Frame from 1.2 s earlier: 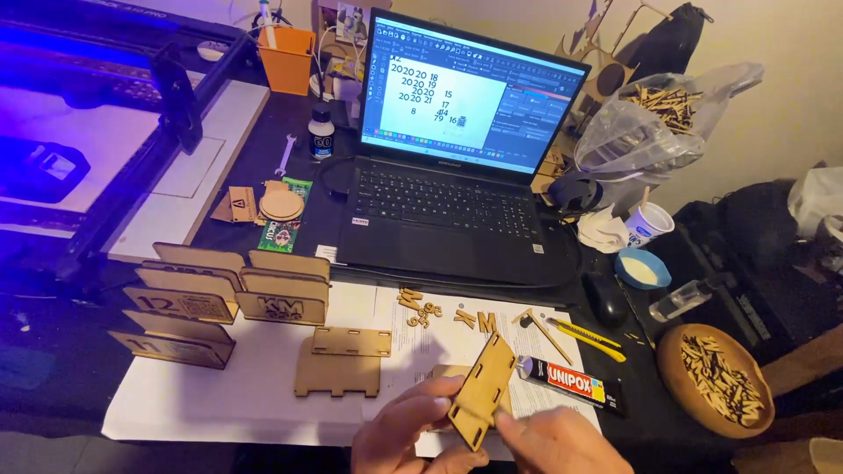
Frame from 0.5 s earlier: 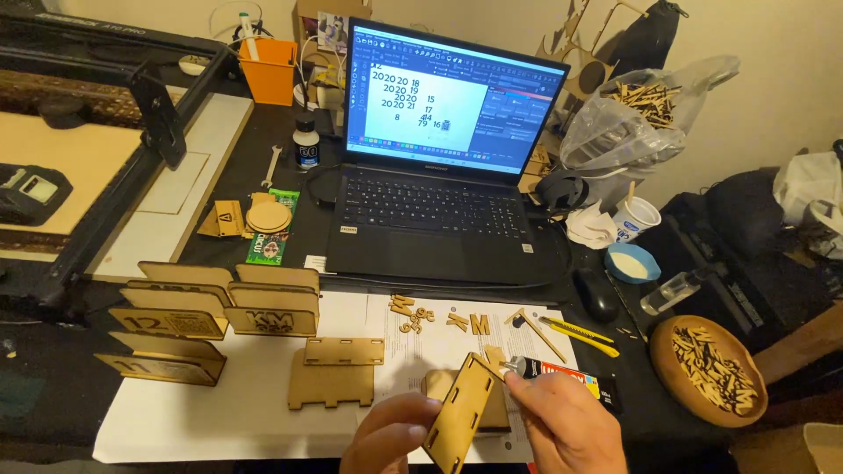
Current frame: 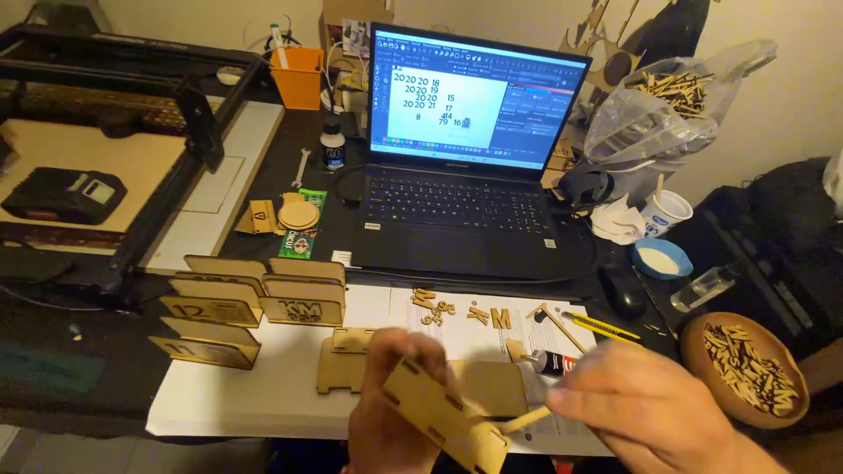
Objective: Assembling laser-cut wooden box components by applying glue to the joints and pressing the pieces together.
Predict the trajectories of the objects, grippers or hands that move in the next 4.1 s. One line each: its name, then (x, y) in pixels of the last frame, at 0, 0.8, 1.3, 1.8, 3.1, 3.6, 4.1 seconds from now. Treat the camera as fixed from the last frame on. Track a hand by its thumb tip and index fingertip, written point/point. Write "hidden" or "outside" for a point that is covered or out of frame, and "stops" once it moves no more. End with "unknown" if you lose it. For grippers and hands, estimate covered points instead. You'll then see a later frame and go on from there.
slotted wooden box assembly: (445, 416) (522, 459) outside outside (579, 404) (580, 397) (555, 409)
thin flat wooden stick: (527, 420) hidden hidden hidden (530, 430) (529, 423) outside
left hand: (418, 366)/(419, 362) (469, 362)/(538, 366) (506, 438)/(563, 403) outside (564, 460)/(517, 421) outside/(509, 424) outside/(496, 460)
right hand: (595, 417)/(552, 397) outside/(617, 442) outside unknown

